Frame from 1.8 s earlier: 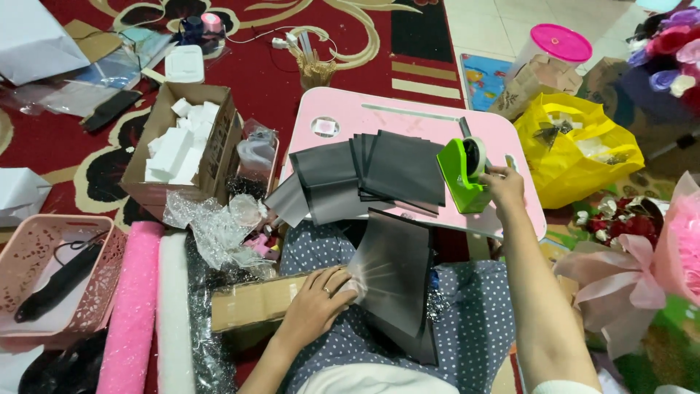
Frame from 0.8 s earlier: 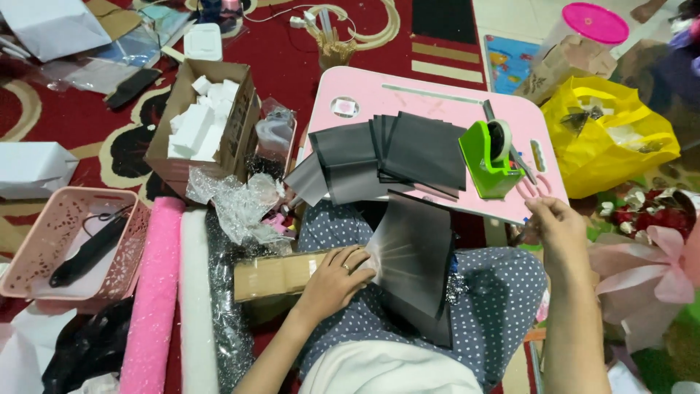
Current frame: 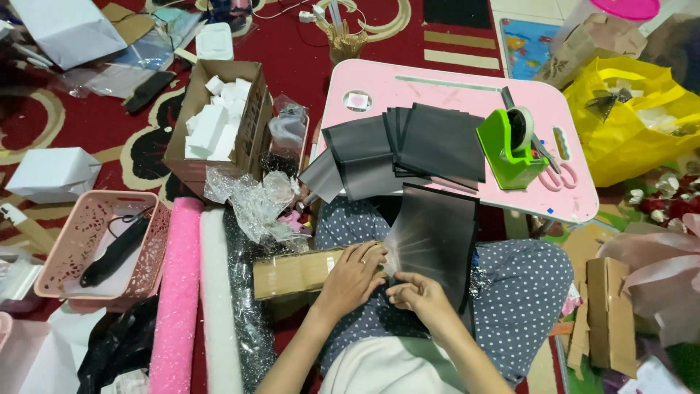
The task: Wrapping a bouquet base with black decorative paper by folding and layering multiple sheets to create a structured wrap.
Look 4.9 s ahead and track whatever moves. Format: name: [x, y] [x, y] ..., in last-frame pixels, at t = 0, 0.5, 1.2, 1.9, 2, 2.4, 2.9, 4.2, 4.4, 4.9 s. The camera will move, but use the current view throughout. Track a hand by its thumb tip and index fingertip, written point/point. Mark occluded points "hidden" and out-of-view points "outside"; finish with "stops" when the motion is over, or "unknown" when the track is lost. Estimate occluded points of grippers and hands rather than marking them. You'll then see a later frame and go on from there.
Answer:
folded black wrapping paper sheet: [433, 243] [435, 240] [433, 240] [434, 238] [434, 238] [434, 237] [434, 237] [437, 240] [438, 241] [418, 252]
right hand: [399, 290]/[392, 275] [400, 285]/[396, 274] [399, 286]/[392, 275] [402, 287]/[395, 274] [403, 287]/[395, 274] [401, 286]/[394, 273] [401, 295]/[399, 286] [388, 300]/[387, 277] [389, 300]/[391, 276] [391, 304]/[385, 288]

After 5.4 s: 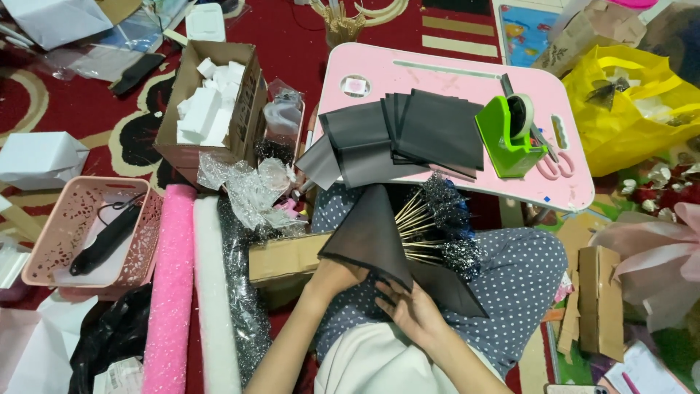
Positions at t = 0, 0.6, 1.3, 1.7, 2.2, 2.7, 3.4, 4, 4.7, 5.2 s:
bouquet with cardboard base: [304, 256] [297, 256] [302, 260] [301, 270] [309, 268] [307, 265] stops
folded black wrapping paper sheet: [369, 238] [359, 241] [362, 237] [362, 242] [410, 259] [427, 262] [414, 237] [416, 253] [419, 245] [434, 227]
left hand: [369, 271]/[375, 248] [352, 298]/[351, 272] [366, 299]/[357, 263] [381, 273]/[368, 233] [380, 277]/[367, 274] [382, 278]/[377, 235] [387, 271]/[377, 236] [385, 272]/[377, 239] [391, 265]/[379, 236] [388, 265]/[379, 231]
right hand: [396, 279]/[392, 269] [384, 288]/[382, 261] [392, 327]/[388, 333] [384, 303]/[352, 268] [440, 266]/[436, 240] [478, 262]/[474, 239] [425, 238]/[431, 221] [437, 230]/[421, 233] [448, 229]/[429, 229] [476, 210]/[449, 209]

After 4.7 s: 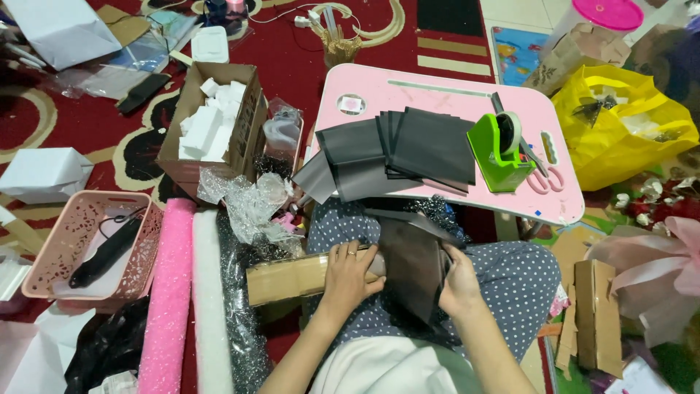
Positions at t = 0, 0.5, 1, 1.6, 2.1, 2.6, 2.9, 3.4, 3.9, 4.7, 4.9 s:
folded black wrapping paper sheet: [413, 258] [427, 240] [426, 251] [424, 256] [428, 258] [438, 263] [434, 269] [423, 284] [428, 304] [421, 290] [422, 291]
left hand: [386, 278]/[374, 250] [383, 278]/[375, 245] [383, 276]/[376, 243] [383, 277]/[377, 242] [383, 278]/[376, 242] [383, 285]/[375, 250] [382, 289]/[365, 251] [382, 284]/[365, 245] [381, 298]/[370, 255] [376, 277]/[369, 258] [378, 279]/[371, 266]
right hand: [441, 242]/[423, 242] [467, 224]/[441, 222] [442, 276]/[432, 269] [424, 302]/[427, 297] [431, 305]/[459, 329] [385, 249]/[382, 250] [384, 242]/[385, 251] [385, 245]/[379, 237] [387, 268]/[387, 258] [380, 249]/[378, 242] [380, 252]/[377, 242]

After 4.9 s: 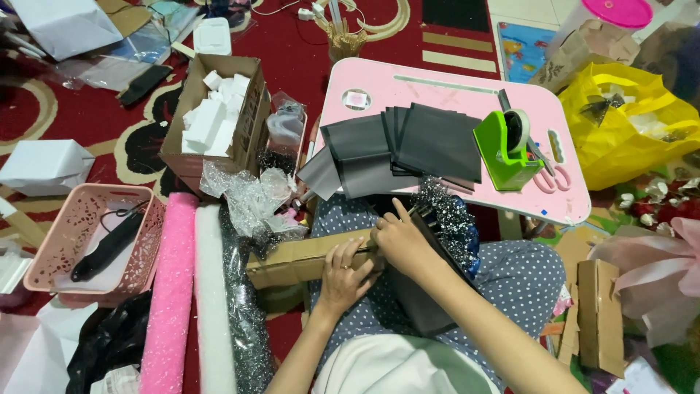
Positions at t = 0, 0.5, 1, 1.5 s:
folded black wrapping paper sheet: [423, 287] [423, 287] [422, 267] [426, 264]
left hand: [379, 274]/[372, 262] [378, 275]/[373, 259] [378, 267]/[379, 241] [378, 264]/[377, 238]
right hand: [381, 247]/[379, 237] [386, 250]/[382, 233] [447, 281]/[459, 257] [473, 294]/[481, 304]

